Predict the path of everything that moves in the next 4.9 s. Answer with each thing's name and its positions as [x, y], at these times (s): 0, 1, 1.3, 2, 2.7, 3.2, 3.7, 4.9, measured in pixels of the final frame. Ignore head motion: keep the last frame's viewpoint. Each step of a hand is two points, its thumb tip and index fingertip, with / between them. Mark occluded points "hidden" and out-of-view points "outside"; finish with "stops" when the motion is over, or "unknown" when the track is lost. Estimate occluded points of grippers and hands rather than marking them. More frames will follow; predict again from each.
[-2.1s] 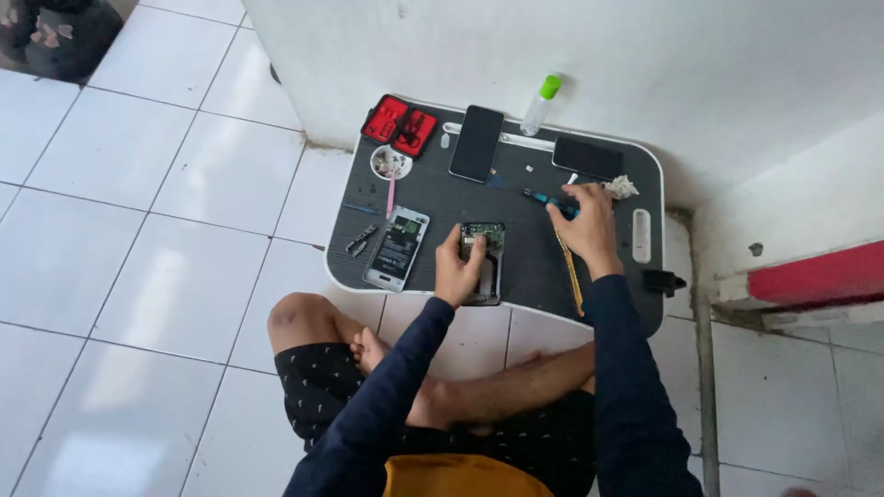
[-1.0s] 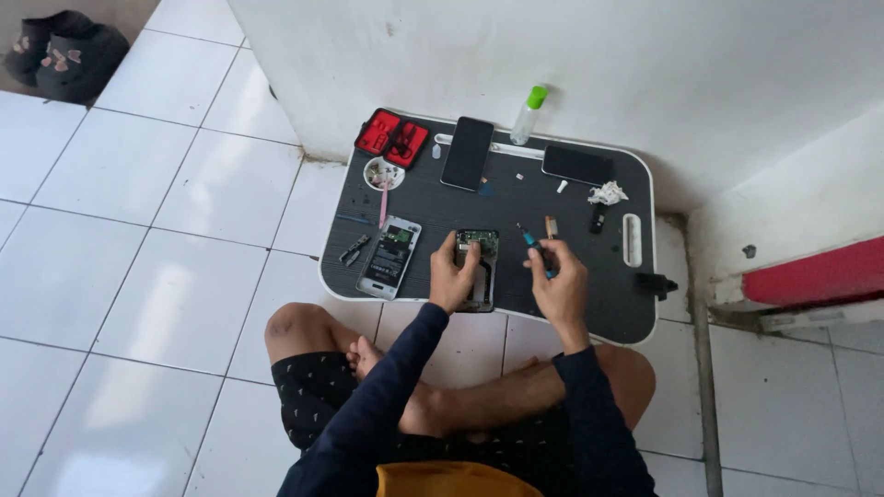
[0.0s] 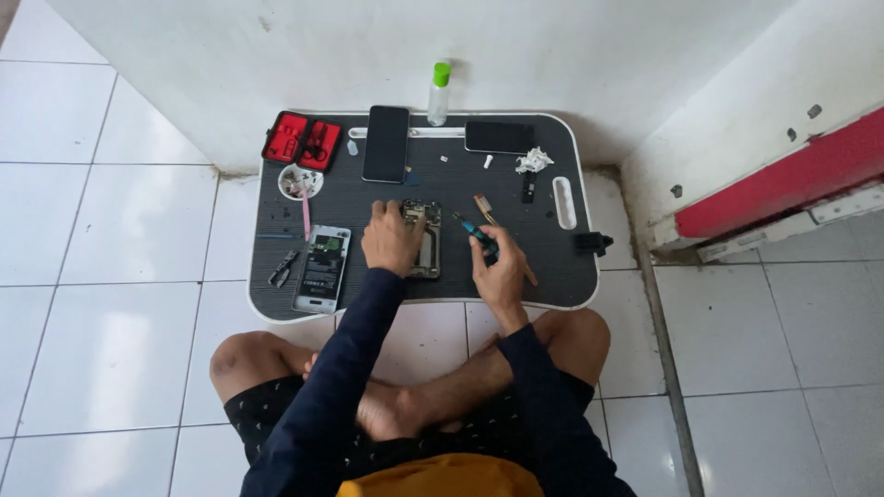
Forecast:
blue precision screwdriver: [477, 233] [471, 243] [473, 243] [475, 250] [482, 257] [485, 259] [481, 247] [486, 243]
tiny silver phone component: hidden hidden hidden [447, 222] [450, 221] [424, 212] [404, 209] hidden
left hand: [423, 220]/[400, 210] [454, 229]/[447, 228] [452, 226]/[452, 229] [451, 225]/[452, 224] [453, 219]/[455, 213] [419, 217]/[419, 210] [404, 214]/[403, 206] [386, 222]/[384, 213]
right hand: [473, 238]/[480, 230] [474, 248]/[472, 244] [478, 249]/[474, 248] [480, 255]/[476, 253] [488, 262]/[482, 263] [489, 263]/[483, 264] [486, 248]/[483, 248] [483, 252]/[486, 246]

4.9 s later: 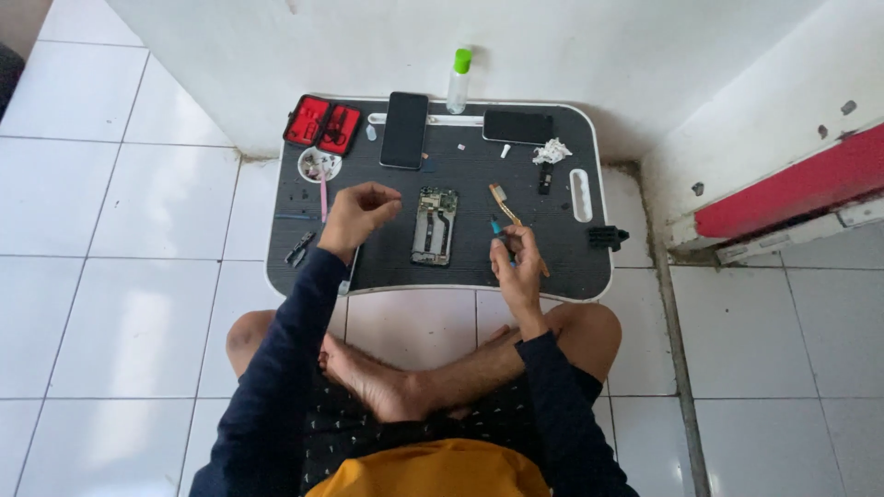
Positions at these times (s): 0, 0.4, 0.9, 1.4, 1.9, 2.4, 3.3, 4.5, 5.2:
blue precision screwdriver: [499, 232] [485, 226] [476, 228] [473, 228] [469, 228] [479, 223] [494, 233] [495, 246] [485, 241]
tiny silver phone component: hidden [446, 207] [456, 219] [452, 219] [453, 221] [448, 222] hidden [399, 190] [399, 190]
left hand: [401, 206]/[399, 198] [446, 215]/[446, 206] [454, 218]/[456, 212] [452, 220]/[452, 213] [455, 225]/[454, 216] [450, 223]/[448, 215] [394, 195]/[397, 189] [467, 253]/[469, 249] [463, 247]/[464, 246]
right hand: [496, 241]/[499, 235] [461, 229]/[465, 226] [454, 227]/[459, 219] [455, 230]/[458, 225] [453, 228]/[457, 226] [459, 227]/[458, 226] [479, 231]/[479, 231] [471, 247]/[477, 256] [474, 244]/[474, 255]

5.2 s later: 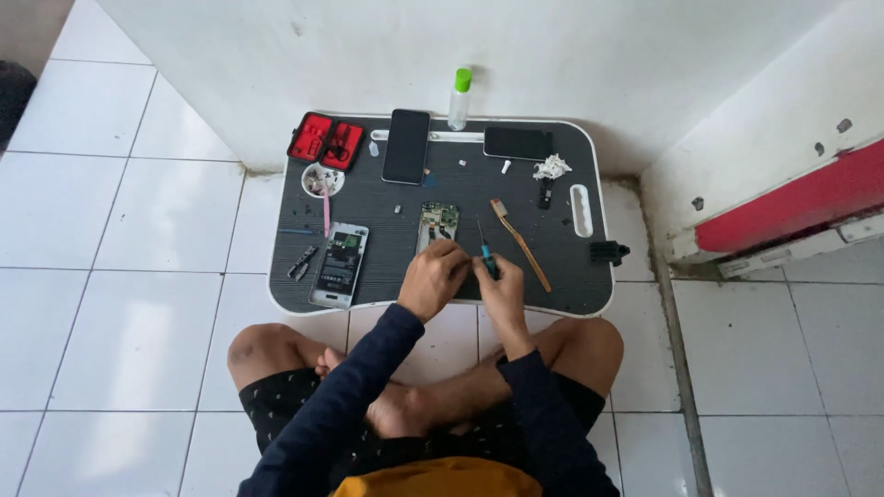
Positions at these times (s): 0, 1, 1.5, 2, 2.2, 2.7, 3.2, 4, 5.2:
blue precision screwdriver: [488, 257] [492, 262] [494, 266] [491, 264] [490, 263] [487, 265] [486, 270] [482, 276] [495, 262]
left hand: [466, 263]/[467, 262] [460, 223]/[463, 230] [465, 224]/[468, 231] [464, 222]/[468, 229] [458, 220]/[468, 227] [462, 221]/[462, 227] [463, 226]/[467, 233] [459, 234]/[459, 233] [462, 232]/[467, 229]

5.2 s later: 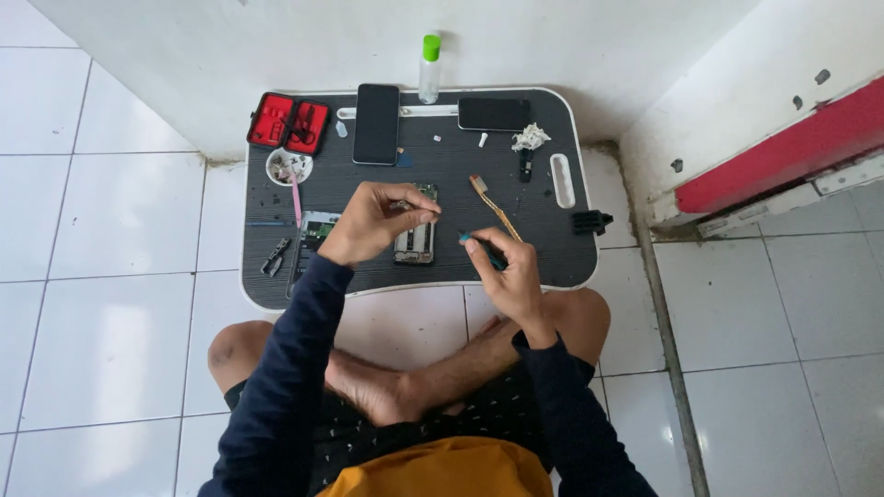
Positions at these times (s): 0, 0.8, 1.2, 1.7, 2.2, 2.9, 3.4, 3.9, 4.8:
blue precision screwdriver: [474, 244] [477, 248] [476, 249] [478, 251] [479, 253] [474, 254] [470, 246] [463, 184] [434, 167]
left hand: [437, 215]/[442, 212] [437, 216]/[441, 202] [436, 218]/[440, 200] [435, 225]/[438, 202] [435, 229]/[442, 202] [422, 230]/[439, 212] [421, 226]/[437, 221] [427, 204]/[434, 200] [411, 201]/[409, 198]
right hand: [469, 240]/[460, 249] [471, 241]/[459, 252] [470, 242]/[459, 252] [473, 244]/[463, 256] [471, 248]/[465, 258] [467, 253]/[465, 254] [465, 242]/[466, 250] [459, 189]/[461, 175] [429, 164]/[430, 168]

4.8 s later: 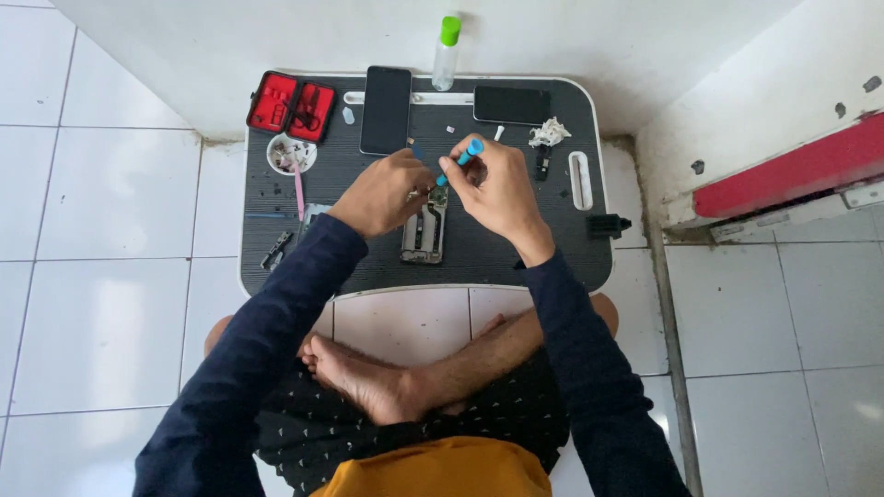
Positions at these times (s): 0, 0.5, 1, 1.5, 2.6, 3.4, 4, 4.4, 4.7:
blue precision screwdriver: [454, 166] [456, 165] [456, 165] [459, 163] [493, 165] [511, 171] stops
left hand: [424, 198]/[423, 194] [425, 198]/[426, 196] [426, 197]/[426, 193] [422, 196]/[426, 188] [432, 193]/[450, 163] [442, 191]/[452, 155] stops
right hand: [449, 161]/[450, 166] [451, 160]/[451, 167] [449, 159]/[452, 165] [455, 156]/[455, 165] [499, 150]/[490, 157] [523, 156]/[510, 162] stops

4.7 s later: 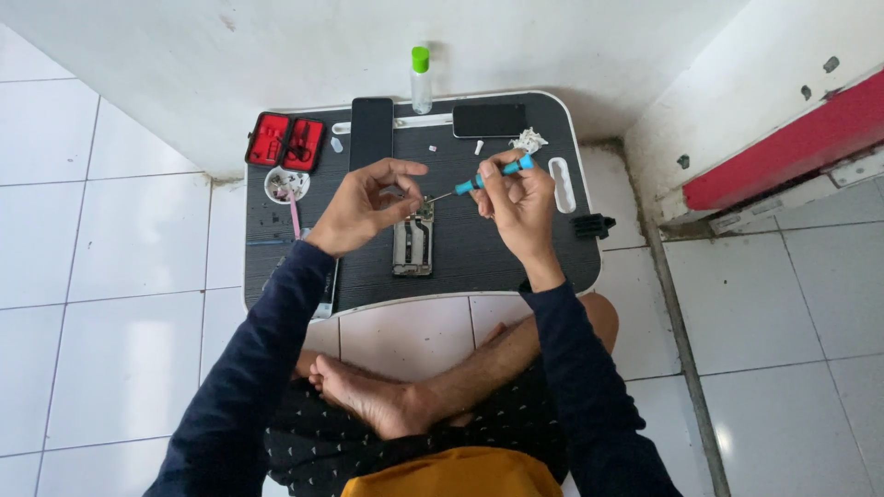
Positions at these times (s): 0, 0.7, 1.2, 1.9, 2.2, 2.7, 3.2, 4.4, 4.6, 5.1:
blue precision screwdriver: [478, 179] [477, 179] [477, 179] [465, 175] [443, 174] [429, 176] [430, 176] [427, 180] stops
left hand: [418, 206]/[425, 171] [418, 208]/[424, 174] [418, 206]/[424, 174] [420, 210]/[426, 176] [426, 215]/[434, 183] [426, 220]/[428, 204] [422, 219]/[423, 205] stops
right hand: [486, 166]/[477, 172] [486, 165]/[477, 171] [486, 166]/[476, 172] [464, 166]/[462, 171] [437, 171]/[440, 178] [421, 172]/[428, 181] [424, 174]/[428, 182] [419, 178]/[425, 187] stops

